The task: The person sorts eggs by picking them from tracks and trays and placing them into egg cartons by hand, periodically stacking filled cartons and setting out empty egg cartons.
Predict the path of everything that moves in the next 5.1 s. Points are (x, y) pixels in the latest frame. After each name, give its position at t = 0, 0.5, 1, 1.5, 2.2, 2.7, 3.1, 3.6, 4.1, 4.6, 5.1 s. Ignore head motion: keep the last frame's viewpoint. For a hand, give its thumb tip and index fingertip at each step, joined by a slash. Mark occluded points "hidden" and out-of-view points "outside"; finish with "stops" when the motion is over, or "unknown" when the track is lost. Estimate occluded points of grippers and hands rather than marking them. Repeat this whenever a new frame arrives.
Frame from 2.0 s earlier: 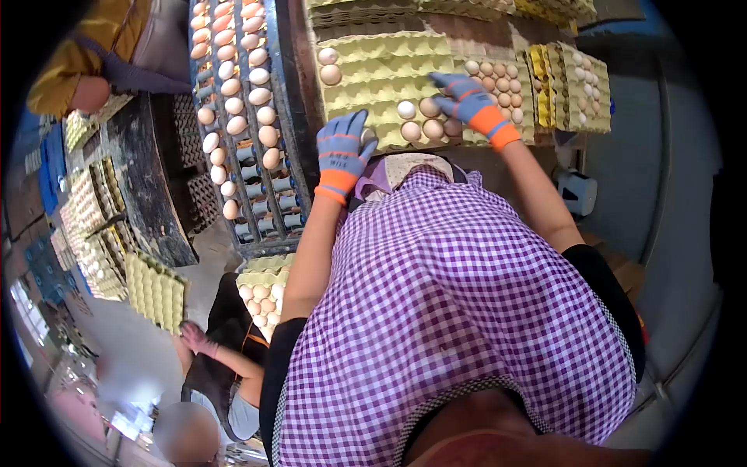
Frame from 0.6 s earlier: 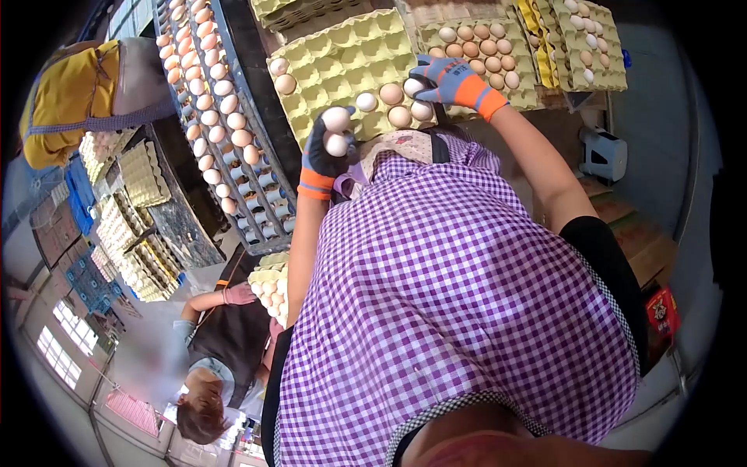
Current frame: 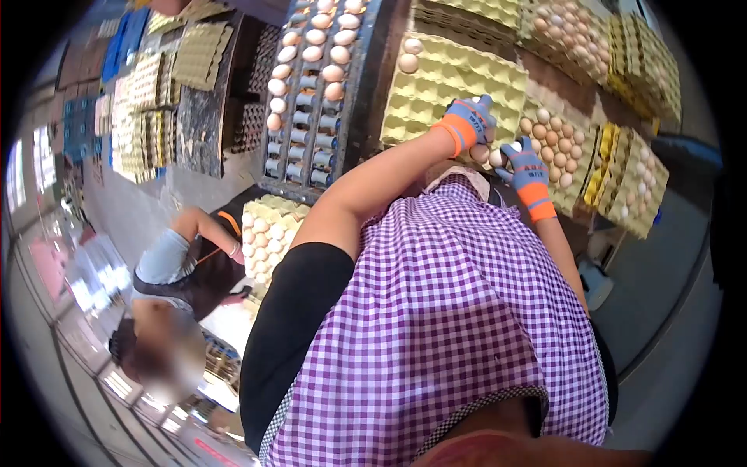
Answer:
pale pink egg: (412, 46) (412, 46) (412, 46) (412, 46) (412, 46) (412, 46) (412, 46) (408, 49) (355, 108) (332, 153) (462, 64)
light brown egg: (407, 63) (407, 63) (407, 63) (407, 63) (407, 63) (407, 63) (434, 71) (472, 86) (419, 73) hidden hidden
small white egg: (469, 122) (469, 122) (469, 122) (469, 122) (464, 125) (459, 123) (367, 134) (365, 134) (363, 134) (350, 171) (486, 137)
light brown egg: (406, 129) (335, 137) (299, 122) (295, 131) hidden hidden hidden hidden hidden hidden hidden
light brown egg: (480, 153) (480, 153) (480, 153) (480, 153) (479, 149) (492, 134) (487, 126) (482, 116) (439, 102) (336, 83) hidden
cream egg: (497, 158) (511, 155) (438, 99) hidden hidden hidden hidden hidden hidden hidden hidden
left hand: (482, 132)/(481, 121) (333, 146)/(334, 137) (300, 123)/(289, 125) (303, 143)/(280, 133) (452, 134)/(464, 111) (455, 132)/(458, 111) (362, 116)/(365, 110) (409, 60)/(411, 36) (343, 110)/(358, 109) (321, 158)/(326, 147) (454, 81)/(462, 75)
right hand: (503, 168)/(508, 152) (501, 168)/(500, 140) (403, 121)/(400, 92) (297, 90)/(293, 73) (480, 150)/(490, 132) (484, 106)/(479, 106) (403, 72)/(397, 52) (487, 75)/(458, 75) (416, 69)/(405, 70) (334, 83)/(309, 90) (462, 63)/(458, 53)

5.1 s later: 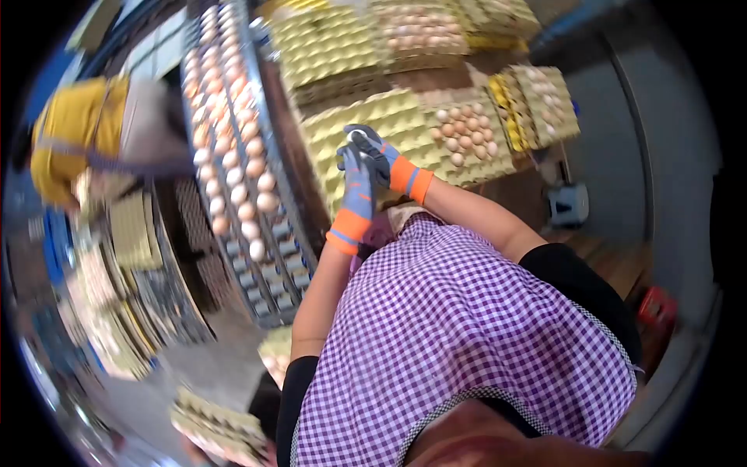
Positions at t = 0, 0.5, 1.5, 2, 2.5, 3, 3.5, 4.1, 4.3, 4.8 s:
green pulp egg tray: (371, 142) (371, 142) (371, 142) (371, 142) (371, 142) (398, 130) (377, 2) (339, 57) (337, 63) hidden
pale pink egg: (355, 137) (475, 81) (449, 27) (449, 27) hidden hidden hidden hidden hidden hidden
small white egg: (407, 175) (479, 93) (451, 10) (505, 24) hidden hidden hidden hidden hidden hidden
left hand: (358, 155)/(359, 144) (414, 146)/(392, 118) (412, 151)/(388, 122) (415, 149)/(392, 120) (422, 140)/(401, 110) (397, 140)/(367, 134) (412, 105)/(384, 89) (365, 209)/(356, 205) (369, 187)/(358, 181) (377, 132)/(368, 118)
right hand: (357, 140)/(349, 132) (483, 70)/(469, 78) (445, 11)/(443, 7) (509, 22)/(508, 22) (555, 65)/(560, 67) (448, 147)/(441, 121) (402, 51)/(404, 22) (369, 52)/(354, 36) (367, 62)/(354, 40) (381, 113)/(376, 92)

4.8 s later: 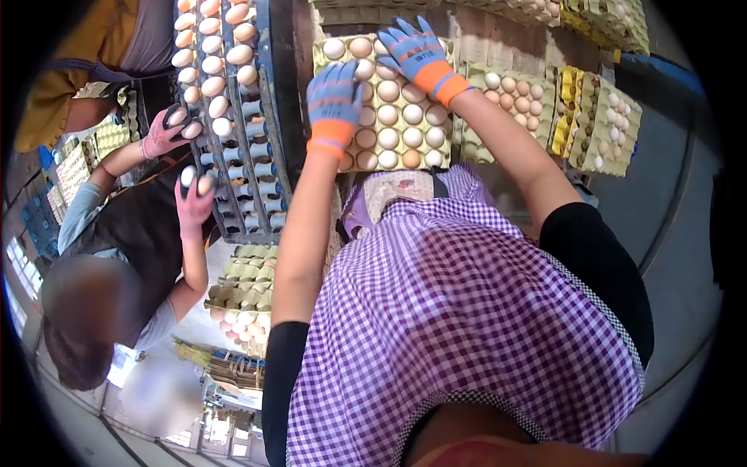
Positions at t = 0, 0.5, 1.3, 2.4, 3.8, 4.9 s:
light brown egg: (363, 69) hidden hidden (330, 101) hidden hidden
left hand: (361, 88)/(354, 66) (372, 77)/(366, 58) (369, 77)/(368, 54) (337, 78)/(344, 75) (392, 116)/(387, 98) (439, 194)/(446, 173)
right hand: (382, 58)/(384, 30) (393, 69)/(391, 55) (399, 72)/(392, 54) (442, 107)/(442, 83) (483, 174)/(486, 165) (438, 159)/(439, 146)

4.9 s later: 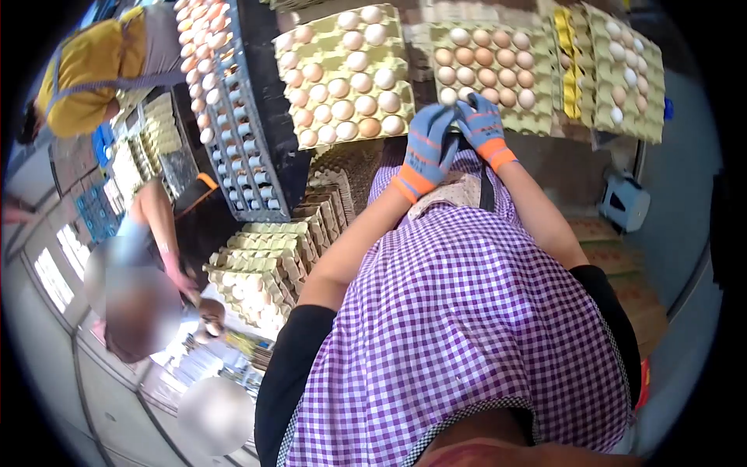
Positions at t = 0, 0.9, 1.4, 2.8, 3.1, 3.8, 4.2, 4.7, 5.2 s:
cream egg: (348, 20) (293, 34) (314, 63) hidden hidden hidden hidden hidden hidden
light brown egg: (299, 98) (299, 98) hidden hidden (316, 151) (415, 126) (450, 132) hidden hidden
white egg: hidden hidden hidden hidden hidden (425, 94) (455, 100) (488, 35) (513, 41)
left hand: (450, 141)/(450, 111) (260, 121)/(260, 115) (311, 87)/(278, 79) unknown
right hand: (461, 118)/(459, 102) (294, 39)/(295, 25) (312, 85)/(315, 77) unknown

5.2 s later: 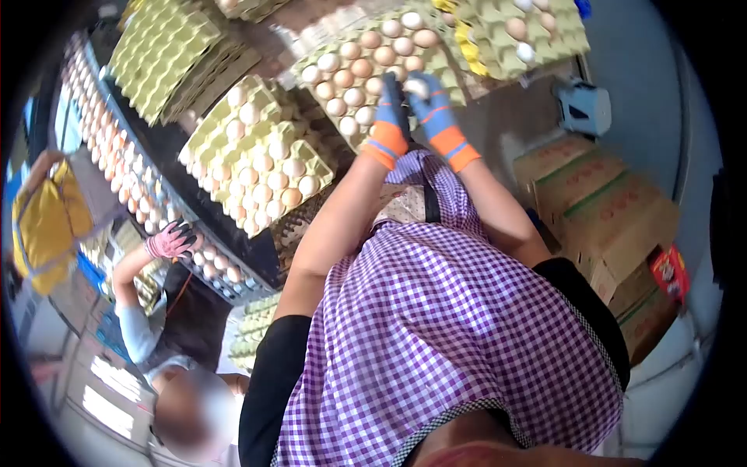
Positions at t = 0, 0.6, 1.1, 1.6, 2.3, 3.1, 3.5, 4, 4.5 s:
white egg: (237, 97) (237, 97) hidden hidden (286, 108) (377, 0) hidden hidden hidden
cream egg: (249, 113) (249, 113) (249, 113) (260, 110) (279, 105) outside outside hidden hidden
cream egg: (233, 132) (233, 132) (233, 132) (232, 145) (213, 158) (246, 157) (259, 170) (277, 188) hidden
left hand: (396, 79)/(409, 75) (276, 190)/(278, 179) (235, 133)/(211, 147) (246, 144)/(228, 140) (215, 161)/(208, 152) (258, 160)/(233, 164) (258, 157)/(244, 162) (265, 177)/(260, 175) (287, 187)/(279, 183)
right hand: (407, 93)/(413, 73) (346, 68)/(344, 55) (287, 68)/(287, 56) (268, 88)/(270, 73) (296, 113)/(285, 87) outside outside outside (278, 122)/(265, 108)

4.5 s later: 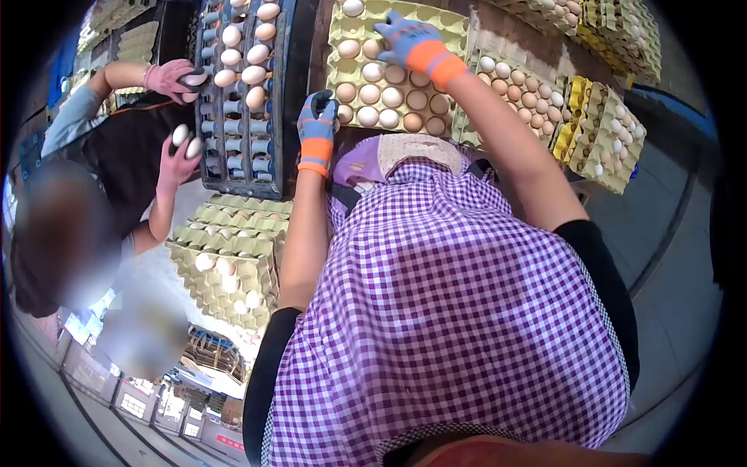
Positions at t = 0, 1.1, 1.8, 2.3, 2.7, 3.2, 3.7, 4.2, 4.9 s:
light brown egg: (372, 49) (370, 65) hidden hidden hidden hidden hidden hidden hidden
light brown egg: (344, 113) (327, 109) (252, 142) hidden hidden hidden hidden hidden hidden
cream egg: (372, 71) (372, 71) (372, 71) (372, 71) (372, 71) (372, 71) (372, 71) (372, 71) (323, 55)
cream egg: (389, 75) (389, 75) (389, 75) (389, 75) (389, 75) (389, 75) (389, 75) (389, 75) (426, 79)
left hand: (335, 102)/(331, 93) (326, 121)/(313, 103) (240, 141)/(222, 144) (250, 98)/(224, 95) (354, 122)/(344, 97) (387, 106)/(392, 83) (376, 111)/(369, 85) (351, 67)/(335, 37) (317, 32)/(329, 35)
right hand: (382, 51)/(382, 32) (366, 81)/(364, 55) (223, 95)/(211, 93) (454, 53)/(453, 38) (478, 114)/(478, 106) (417, 108)/(409, 90) (452, 98)/(457, 85) (447, 87)/(460, 64) (436, 82)/(445, 64)

